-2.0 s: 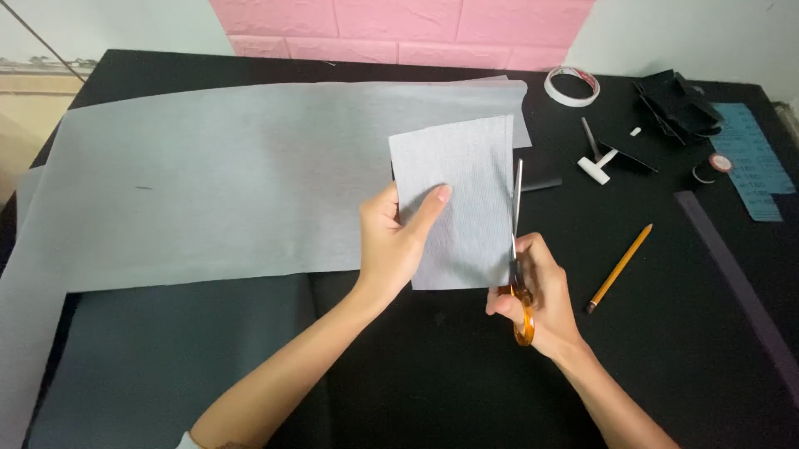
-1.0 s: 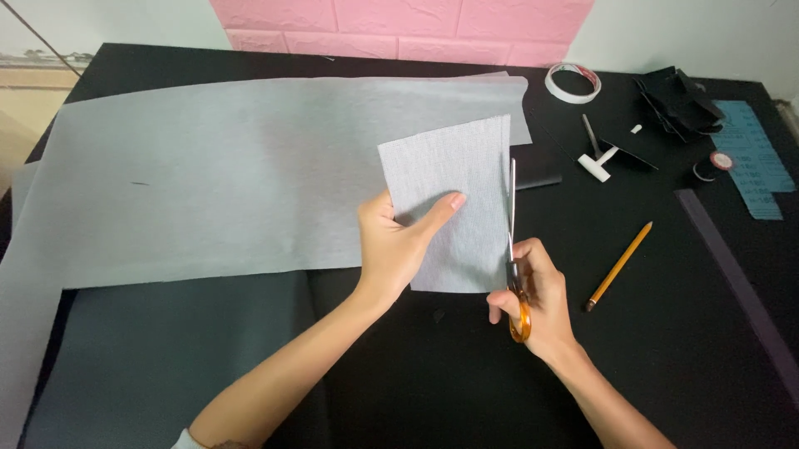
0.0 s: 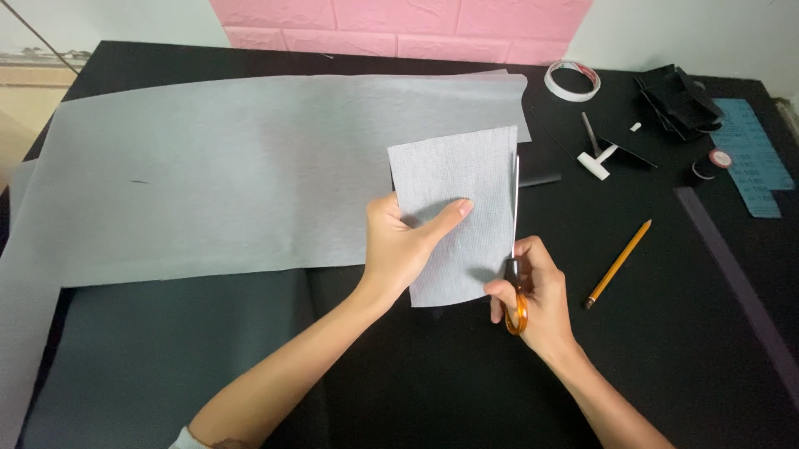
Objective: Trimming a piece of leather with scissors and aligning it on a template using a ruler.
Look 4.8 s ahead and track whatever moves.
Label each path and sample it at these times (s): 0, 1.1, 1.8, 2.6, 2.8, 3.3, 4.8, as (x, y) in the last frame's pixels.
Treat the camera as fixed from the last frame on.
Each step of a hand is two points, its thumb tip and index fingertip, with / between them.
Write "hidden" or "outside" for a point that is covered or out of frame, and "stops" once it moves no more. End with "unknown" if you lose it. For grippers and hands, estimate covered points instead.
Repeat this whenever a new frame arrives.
rectangular black leather piece with gray backing: (457, 217) (471, 240) stops
orange-handled scissors: (514, 247) (528, 243) (525, 240) (531, 239) (532, 240) (536, 235) (527, 245)
left hand: (474, 201)/(456, 218) (481, 227)/(454, 245) (488, 223)/(451, 245) (482, 221)/(443, 258) (483, 223)/(445, 258) (478, 221)/(439, 255) (485, 216)/(443, 256)
right hand: (485, 289)/(501, 267) (509, 285)/(505, 255) (491, 278)/(504, 256) (508, 275)/(506, 252) (504, 271)/(507, 254) (508, 262)/(516, 255) (497, 278)/(508, 263)

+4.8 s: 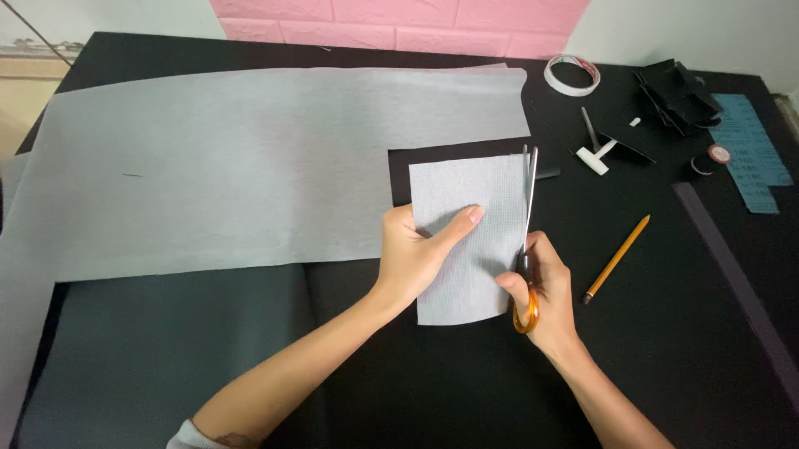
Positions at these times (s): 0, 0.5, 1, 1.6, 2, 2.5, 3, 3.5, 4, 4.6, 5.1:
rectangular black leather piece with gray backing: (468, 239) (472, 244) (473, 247) (474, 255) (464, 228) (446, 201) (469, 244) (494, 248) (462, 179) (472, 185) (464, 227)
orange-handled scissors: (526, 241) (529, 238) (528, 237) (533, 235) (546, 225) (556, 225) (572, 210) (590, 153) (557, 150) (594, 144) (567, 152)
left hand: (483, 211)/(441, 252) (486, 222)/(444, 257) (488, 220)/(446, 258) (488, 229)/(447, 259) (486, 203)/(447, 238) (454, 200)/(446, 191) (488, 254)/(494, 245) (441, 183)/(449, 135) (412, 166)/(413, 164) (404, 188)/(403, 173) (442, 246)/(446, 226)
right hand: (495, 274)/(506, 259) (512, 276)/(506, 250) (499, 266)/(506, 254) (513, 265)/(508, 249) (536, 244)/(513, 240) (494, 259)/(517, 230) (542, 221)/(538, 208) (525, 228)/(554, 164) (511, 223)/(531, 164) (527, 184)/(562, 151) (511, 208)/(534, 169)

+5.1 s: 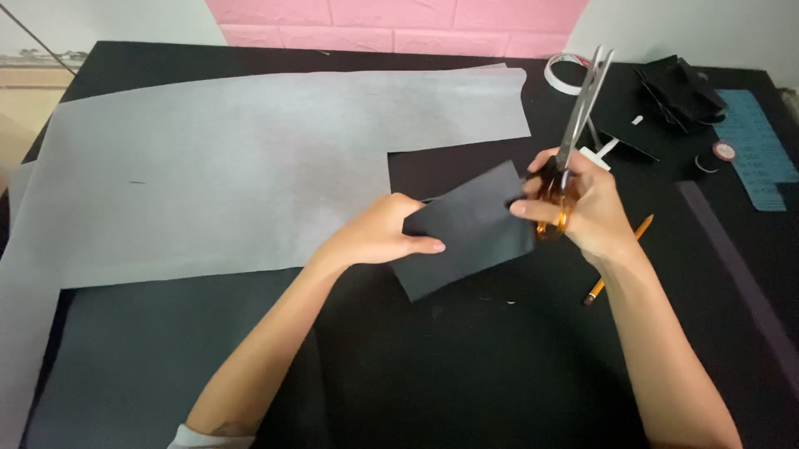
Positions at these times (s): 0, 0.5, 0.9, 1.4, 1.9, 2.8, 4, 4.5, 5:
rectangular black leather piece with gray backing: (462, 229) (448, 161) (464, 167) (467, 161) (457, 169) (438, 147) (437, 164) (436, 166) (425, 174)
orange-handled scissors: (564, 152) (576, 147) (562, 159) (567, 157) (551, 161) (495, 193) (493, 192) (491, 192) (483, 199)
left hand: (440, 249)/(444, 228) (446, 199)/(439, 180) (454, 186)/(441, 150) (447, 202)/(425, 134) (438, 183)/(426, 133) (413, 166)/(410, 135) (422, 176)/(414, 190) (427, 174)/(413, 197) (429, 172)/(408, 201)
right hand: (508, 210)/(532, 170) (512, 184)/(532, 159) (495, 196)/(523, 172) (495, 192)/(526, 166) (485, 202)/(509, 172) (481, 228)/(475, 209) (470, 233)/(488, 214) (469, 227)/(487, 214) (456, 237)/(475, 220)

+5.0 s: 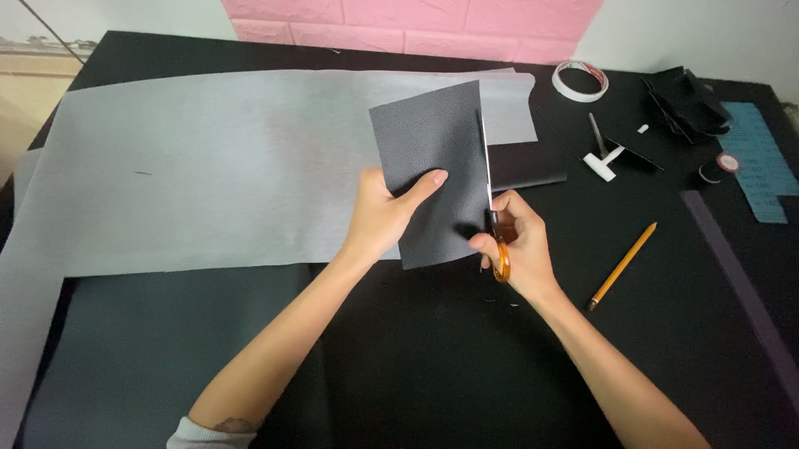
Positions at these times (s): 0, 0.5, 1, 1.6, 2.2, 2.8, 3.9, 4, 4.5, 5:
rectangular black leather piece with gray backing: (436, 175) (446, 188) (452, 201) (448, 203) (455, 212) (443, 181) (476, 164) (477, 165) (453, 145) (403, 118)
orange-handled scissors: (492, 202) (499, 197) (502, 196) (498, 197) (506, 191) (544, 168) (596, 149) (601, 151) (560, 187) (486, 205)
left hand: (440, 173)/(418, 201) (450, 184)/(420, 213) (465, 185)/(429, 212) (461, 193)/(430, 215) (467, 197)/(435, 218) (454, 185)/(440, 192) (409, 168)/(410, 164) (407, 162)/(405, 158) (435, 176)/(428, 149) (372, 126)/(350, 85)
right hand: (464, 239)/(483, 222) (477, 228)/(490, 220) (481, 228)/(485, 216) (471, 216)/(483, 220) (480, 207)/(492, 219) (482, 209)/(507, 178) (534, 180)/(558, 160) (533, 181)/(563, 158) (481, 204)/(524, 184) (464, 246)/(464, 213)

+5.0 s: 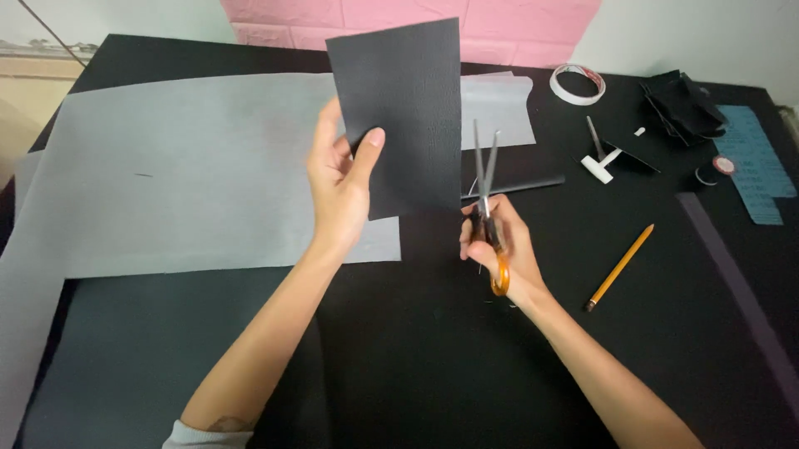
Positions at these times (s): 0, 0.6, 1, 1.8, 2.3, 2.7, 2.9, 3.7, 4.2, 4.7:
rectangular black leather piece with gray backing: (402, 121) (422, 139) (410, 131) (407, 129) (410, 134) (414, 139) (413, 142) (421, 155) (416, 169) (416, 173)
orange-handled scissors: (484, 207) (474, 223) (475, 223) (472, 219) (476, 220) (478, 218) (476, 219) (480, 216) (474, 218) (473, 217)
left hand: (371, 128)/(350, 88) (394, 146)/(363, 91) (384, 146)/(326, 91) (407, 150)/(348, 92) (417, 154)/(353, 92) (421, 159)/(348, 89) (422, 158)/(360, 93) (431, 167)/(386, 110) (429, 160)/(416, 160) (425, 156)/(411, 180)
right hand: (463, 248)/(462, 215) (457, 263)/(463, 242) (453, 265)/(462, 239) (452, 255)/(470, 236) (449, 259)/(459, 234) (454, 251)/(467, 232) stops

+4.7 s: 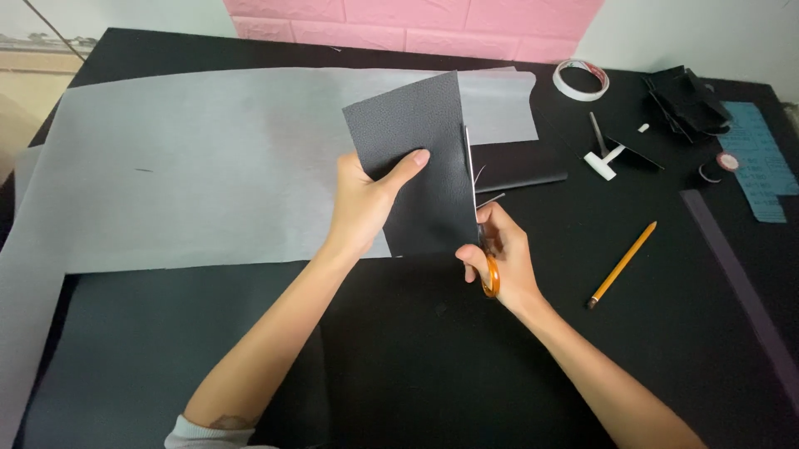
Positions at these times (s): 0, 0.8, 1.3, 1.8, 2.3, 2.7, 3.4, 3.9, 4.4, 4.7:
rectangular black leather piece with gray backing: (418, 168) (424, 175) (421, 172) (433, 184) (433, 184) (439, 189) (443, 202) stops
orange-handled scissors: (476, 213) (479, 215) (476, 220) (483, 213) (486, 212) (490, 209) (496, 205) stops
left hand: (428, 152)/(413, 175) (428, 162)/(406, 188) (424, 164)/(405, 193) (441, 165)/(416, 194) (443, 167)/(415, 193) (452, 172)/(418, 194) (450, 189)/(416, 210) (463, 182)/(439, 199) stops
right hand: (458, 249)/(468, 232) (457, 258)/(463, 233) (447, 261)/(459, 227) (464, 254)/(470, 229) (463, 245)/(474, 228) (466, 252)/(474, 223) (473, 246)/(480, 223) (465, 237)/(482, 222) stops

